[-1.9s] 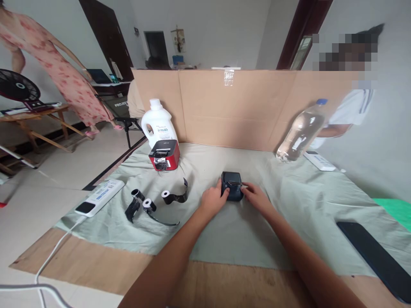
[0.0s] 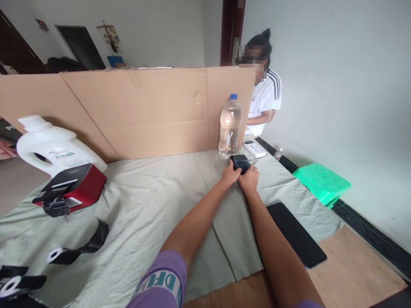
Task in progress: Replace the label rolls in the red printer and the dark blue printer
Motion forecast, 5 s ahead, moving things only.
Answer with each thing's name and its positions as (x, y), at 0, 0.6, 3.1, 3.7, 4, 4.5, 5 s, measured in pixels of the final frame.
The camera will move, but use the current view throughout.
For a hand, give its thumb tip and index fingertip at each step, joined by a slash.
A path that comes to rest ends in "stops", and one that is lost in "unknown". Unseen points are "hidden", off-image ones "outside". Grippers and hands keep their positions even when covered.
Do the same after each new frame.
red label printer with black lid: (74, 189) (74, 189) (157, 200) (157, 200) (157, 199) (157, 200) (156, 202)
left hand: (240, 168)/(229, 159) (156, 181)/(158, 172) (127, 216)/(138, 196) (127, 218)/(139, 204) (127, 216)/(139, 204) (130, 209)/(139, 207) (131, 209)/(138, 208)
right hand: (240, 169)/(249, 165) (231, 169)/(258, 159) (163, 217)/(168, 195) (161, 218)/(171, 191) (163, 218)/(173, 190) unknown

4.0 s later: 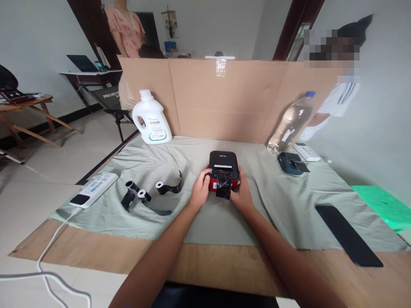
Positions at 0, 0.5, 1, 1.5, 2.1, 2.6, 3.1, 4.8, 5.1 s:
red label printer with black lid: (224, 171) (224, 173) (224, 174) (222, 169) (221, 169) (218, 175) hidden (212, 168) (214, 167)
black label roll: hidden hidden hidden (224, 177) (224, 171) (191, 154) (142, 143) (149, 165) (150, 165)

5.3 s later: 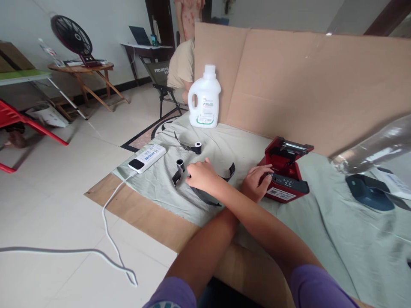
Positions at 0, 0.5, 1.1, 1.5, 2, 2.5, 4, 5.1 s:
red label printer with black lid: (284, 173) (293, 170) (306, 183) (308, 178) (308, 178) (304, 178) (295, 179) (272, 148)
black label roll: (194, 183) (247, 166) (320, 175) (309, 178) (283, 180) (287, 186) hidden hidden
left hand: (270, 176)/(276, 174) (268, 175)/(271, 171) (284, 193)/(276, 172) (298, 206)/(289, 208) (295, 196)/(282, 203) (291, 193)/(273, 202) (275, 168)/(266, 170) (257, 146)/(259, 143)
right hand: (189, 177)/(191, 178) (258, 161)/(252, 152) (351, 175)/(329, 161) (341, 175)/(322, 164) (286, 169)/(281, 165) (305, 155)/(301, 163) (303, 179)/(300, 162) (271, 168)/(282, 145)

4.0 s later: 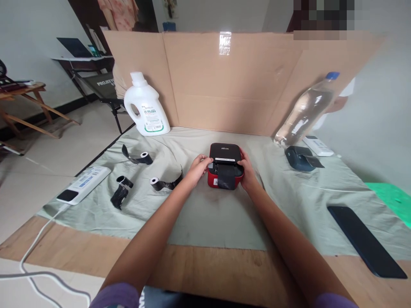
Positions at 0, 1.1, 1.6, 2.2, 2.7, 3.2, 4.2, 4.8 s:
dark blue label printer: (300, 158) (300, 158) (300, 158) (300, 158) (300, 158) (300, 159) (221, 173) (222, 175)
red label printer with black lid: (225, 166) (202, 142) (156, 134) stops
left hand: (213, 160)/(207, 164) (189, 143)/(193, 140) (145, 131)/(146, 133) (142, 123)/(140, 115) (238, 217)/(248, 202) (239, 221)/(248, 205) (239, 221)/(241, 211) (207, 176)/(211, 166)
right hand: (238, 163)/(236, 148) (206, 161)/(211, 137) (158, 144)/(160, 129) (184, 151)/(187, 141) (320, 175)/(323, 173) (293, 155)/(309, 153) (210, 175)/(230, 162) (235, 166)/(235, 161)

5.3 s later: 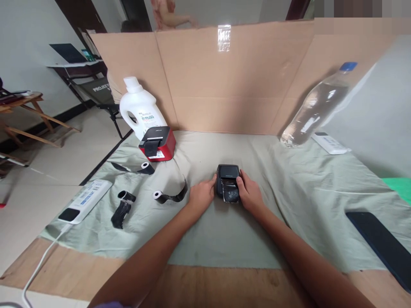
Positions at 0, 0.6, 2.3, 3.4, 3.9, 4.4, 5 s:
black label roll: (160, 197) (160, 197) hidden (189, 173) (259, 159) (231, 172) (228, 175)
black label roll: hidden hidden (127, 182) (143, 185) stops
left hand: (212, 187)/(217, 175) (220, 186)/(218, 174) (224, 186)/(217, 174) unknown
right hand: (238, 177)/(238, 171) (248, 176)/(238, 170) (121, 186)/(126, 180) (190, 176)/(195, 167) (269, 156)/(265, 152) (234, 168)/(231, 165) (234, 171)/(232, 166)

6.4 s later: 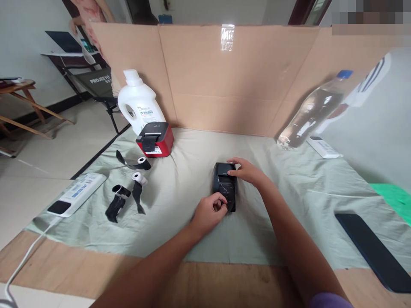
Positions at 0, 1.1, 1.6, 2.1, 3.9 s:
dark blue label printer: (225, 181) (225, 182) (287, 159) (308, 166) (297, 159)
left hand: (224, 208)/(226, 206) (215, 178)/(217, 174) (275, 157)/(278, 160) (303, 162)/(303, 165) (152, 133)/(155, 127)
right hand: (229, 172)/(226, 163) (237, 176)/(229, 171) (309, 147)/(290, 149) unknown

